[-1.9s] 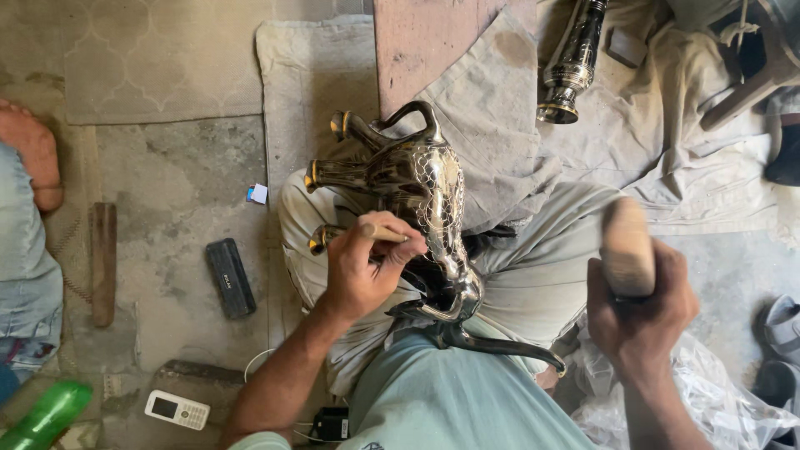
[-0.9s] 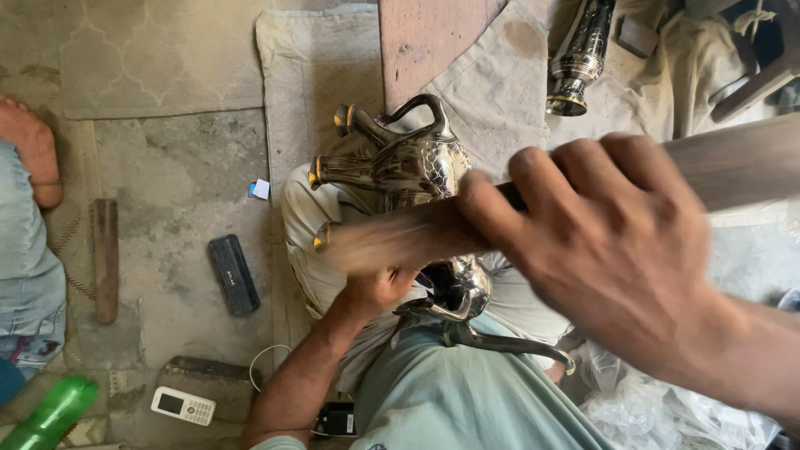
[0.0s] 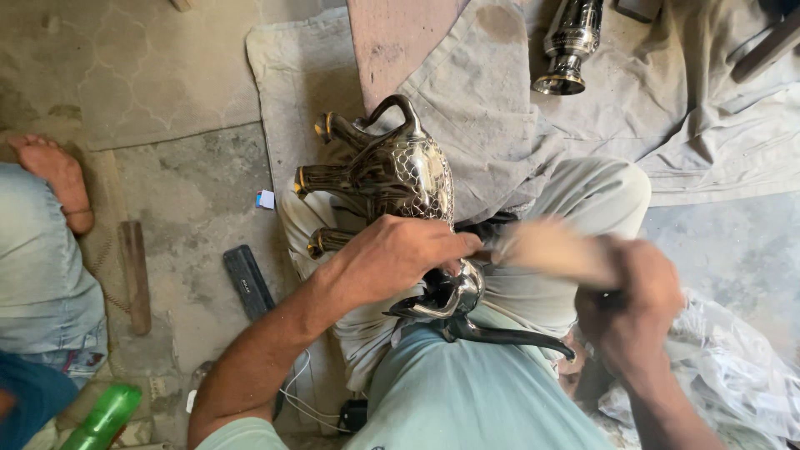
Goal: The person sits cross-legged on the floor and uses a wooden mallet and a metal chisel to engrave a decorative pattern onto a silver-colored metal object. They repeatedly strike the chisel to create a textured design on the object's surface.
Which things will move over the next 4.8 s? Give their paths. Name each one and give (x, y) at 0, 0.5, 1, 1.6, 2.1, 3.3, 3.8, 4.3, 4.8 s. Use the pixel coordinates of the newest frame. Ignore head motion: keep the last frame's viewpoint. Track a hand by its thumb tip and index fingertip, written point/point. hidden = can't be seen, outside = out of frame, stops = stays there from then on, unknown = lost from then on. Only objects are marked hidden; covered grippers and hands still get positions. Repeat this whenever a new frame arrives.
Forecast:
wooden mallet stick: (581, 260) (612, 268) (592, 268) (603, 230) (567, 196) (598, 256) (632, 242) (606, 222) (595, 190)
small metal chisel: (481, 254) (480, 237) (492, 251) (416, 220) (402, 239) (482, 236) (499, 222) (483, 219) (457, 215)
left hand: (445, 257)/(477, 245) (453, 245)/(491, 226) (454, 250)/(494, 240) (439, 236)/(427, 219) (428, 247)/(409, 236) (465, 247)/(481, 229) (482, 244)/(505, 209) (473, 243)/(486, 209) (466, 241)/(457, 205)
right hand: (590, 274)/(602, 248) (595, 275)/(624, 261) (590, 275)/(614, 251) (598, 262)/(617, 221) (597, 223)/(580, 155) (604, 270)/(613, 231) (598, 272)/(631, 245) (590, 249)/(619, 218) (607, 206)/(607, 155)

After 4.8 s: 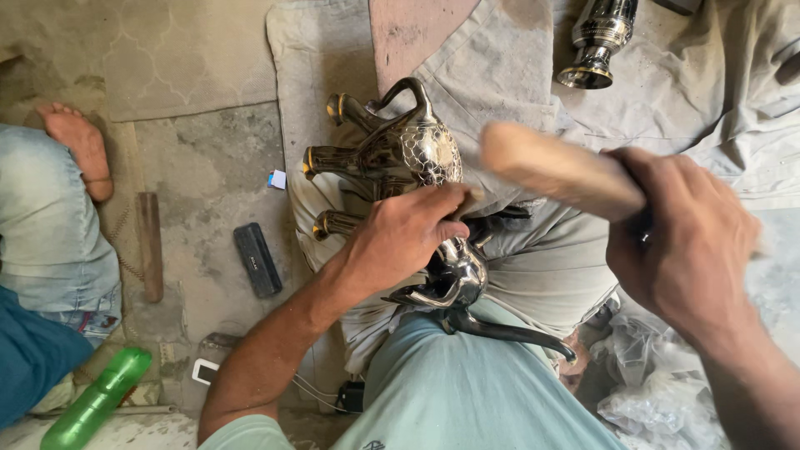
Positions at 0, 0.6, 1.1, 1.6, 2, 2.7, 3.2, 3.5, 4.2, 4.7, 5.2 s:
wooden mallet stick: (606, 188) (575, 175) (531, 215) (567, 148) (631, 172) (641, 223) (608, 216) (639, 170) (609, 208) (638, 222) (633, 199)
small metal chisel: (462, 205) (416, 224) (427, 214) (438, 205) (472, 196) (501, 203) (510, 206) (482, 197) (417, 237) (420, 223) (423, 209)
left hand: (469, 232)/(464, 195) (443, 235)/(419, 216) (435, 253)/(426, 233) (458, 229)/(441, 203) (476, 226)/(463, 196) (493, 226)/(511, 179) (490, 219)/(506, 194) (476, 219)/(480, 184) (448, 242)/(422, 223) (454, 253)/(433, 242) (457, 231)/(443, 203)
right hand: (617, 205)/(621, 151) (606, 207)/(593, 131) (546, 193)/(530, 144) (617, 166)/(587, 121) (627, 191)/(624, 140) (605, 260)/(636, 233) (607, 239)/(632, 203) (626, 205)/(654, 160) (643, 225)/(632, 142) (581, 221)/(577, 182) (633, 186)/(622, 154)

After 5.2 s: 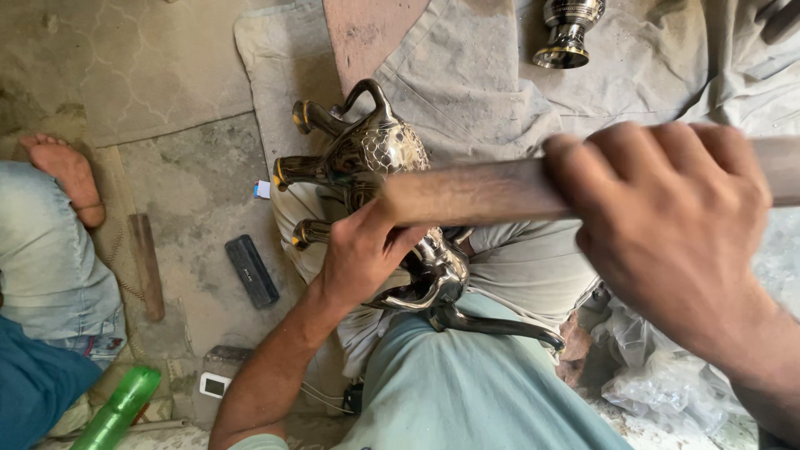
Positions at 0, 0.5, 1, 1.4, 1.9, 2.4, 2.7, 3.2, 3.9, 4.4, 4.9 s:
wooden mallet stick: (588, 185) (585, 144) (597, 183) (596, 213) (585, 191) (578, 175) (573, 192) (584, 206) (611, 151) (552, 156) (545, 204)
small metal chisel: (390, 210) (436, 182) (454, 167) (483, 189) (468, 184) (416, 202) (417, 199) (419, 193) (422, 184) (363, 205) (315, 222)
left hand: (427, 229)/(410, 202) (446, 210)/(426, 181) (459, 197)/(454, 152) (468, 210)/(471, 178) (452, 207)/(460, 172) (436, 217)/(422, 188) (424, 221)/(406, 205) (424, 245)/(401, 221) (436, 208)/(424, 172) (426, 218)/(410, 191) (419, 227)/(403, 213)
right hand: (588, 170)/(571, 139) (605, 159)/(587, 119) (584, 225)/(597, 185) (583, 248)/(606, 210) (586, 208)/(602, 167) (608, 184)/(594, 143) (611, 187)/(586, 136) (565, 197)/(563, 154) (634, 170)/(642, 122) (572, 151)/(554, 113) (600, 221)/(541, 156)

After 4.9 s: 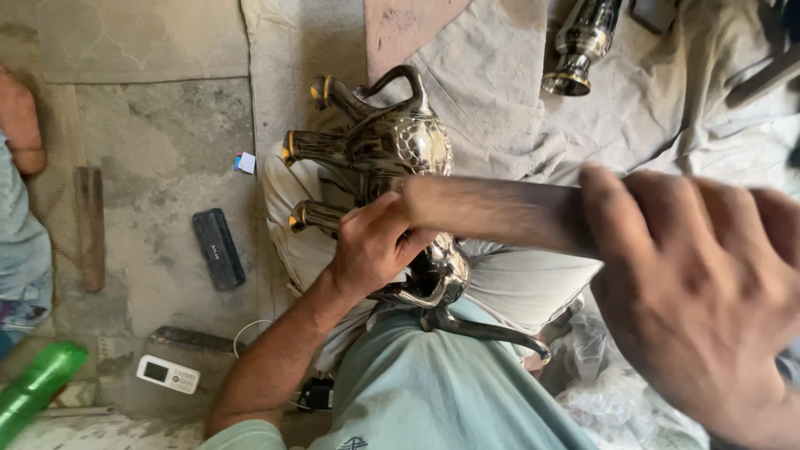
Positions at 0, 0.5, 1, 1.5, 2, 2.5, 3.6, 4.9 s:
wooden mallet stick: (588, 221) (574, 253) (522, 264) (583, 254) (650, 228) (622, 256) (623, 195) (510, 230)
small metal chisel: (326, 206) (276, 215) (296, 220) (387, 152) (497, 191) (498, 220) (464, 187) hidden
left hand: (435, 226)/(424, 210) (305, 217)/(292, 212) (314, 226)/(302, 213) (410, 182)/(394, 140) (463, 196)/(489, 183) (471, 213)/(486, 215) (437, 193)/(459, 171) (400, 197)/(386, 178)
right hand: (634, 244)/(598, 175) (544, 263)/(559, 260) (491, 265)/(504, 262) (545, 264)/(571, 240) (582, 258)/(620, 227) (573, 262)/(603, 248) (591, 216)/(624, 209) (583, 251)/(549, 184)

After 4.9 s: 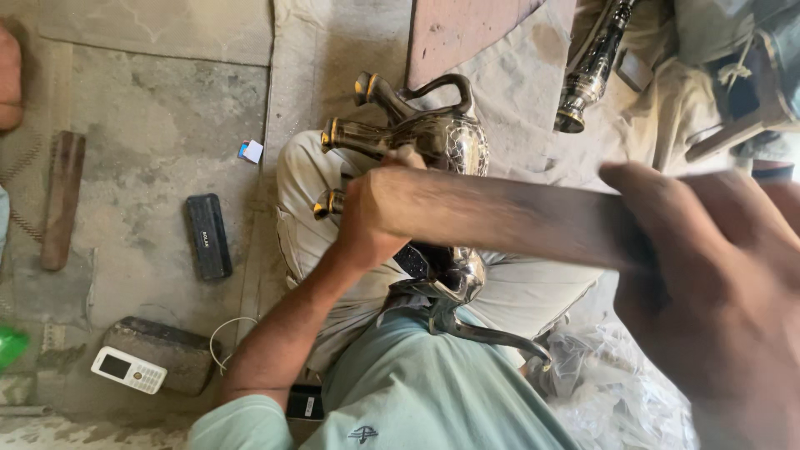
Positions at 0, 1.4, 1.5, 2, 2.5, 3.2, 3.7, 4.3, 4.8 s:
wooden mallet stick: (575, 228) (585, 277) (666, 286) (646, 204) (546, 173) (625, 215) (568, 273) (598, 239) (574, 195)
small metal chisel: hidden (502, 241) (503, 233) (455, 195) (386, 209) (474, 204) (493, 237) (463, 213) hidden
left hand: (443, 198)/(436, 179) (473, 227)/(497, 229) (465, 223)/(499, 222) (454, 217)/(460, 186) (420, 213)/(407, 208) (470, 225)/(482, 193) (459, 229)/(488, 224) (442, 217)/(472, 204) (434, 219)/(431, 206)
right hand: (636, 250)/(622, 188) (568, 269)/(590, 272) (580, 260)/(593, 268) (613, 228)/(643, 206) (555, 145)/(577, 141) (625, 250)/(675, 228) (571, 274)/(591, 275) (604, 237)/(626, 242) (600, 198)/(608, 165)

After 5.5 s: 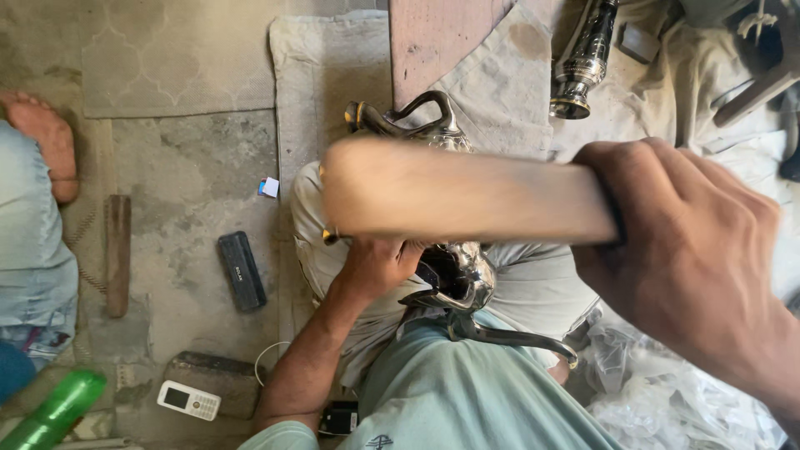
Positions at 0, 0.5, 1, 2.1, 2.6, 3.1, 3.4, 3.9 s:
wooden mallet stick: (531, 200) (613, 235) (633, 206) (522, 206) (573, 185) (544, 175) (559, 169) (516, 156)
small metal chisel: hidden (377, 217) (400, 237) hidden hidden (424, 238) (425, 236) (427, 230)
left hand: (429, 233)/(428, 222) (408, 229)/(394, 211) (425, 239)/(409, 226) (428, 256)/(423, 238) (445, 252)/(437, 237) (451, 244)/(438, 239) (446, 243)/(436, 235) (455, 237)/(436, 230)
right hand: (582, 210)/(588, 160) (578, 270)/(606, 272) (594, 250)/(631, 221) (558, 192)/(510, 145) (597, 194)/(545, 143) (586, 177)/(550, 126) (574, 166)/(543, 133) (577, 151)/(553, 112)

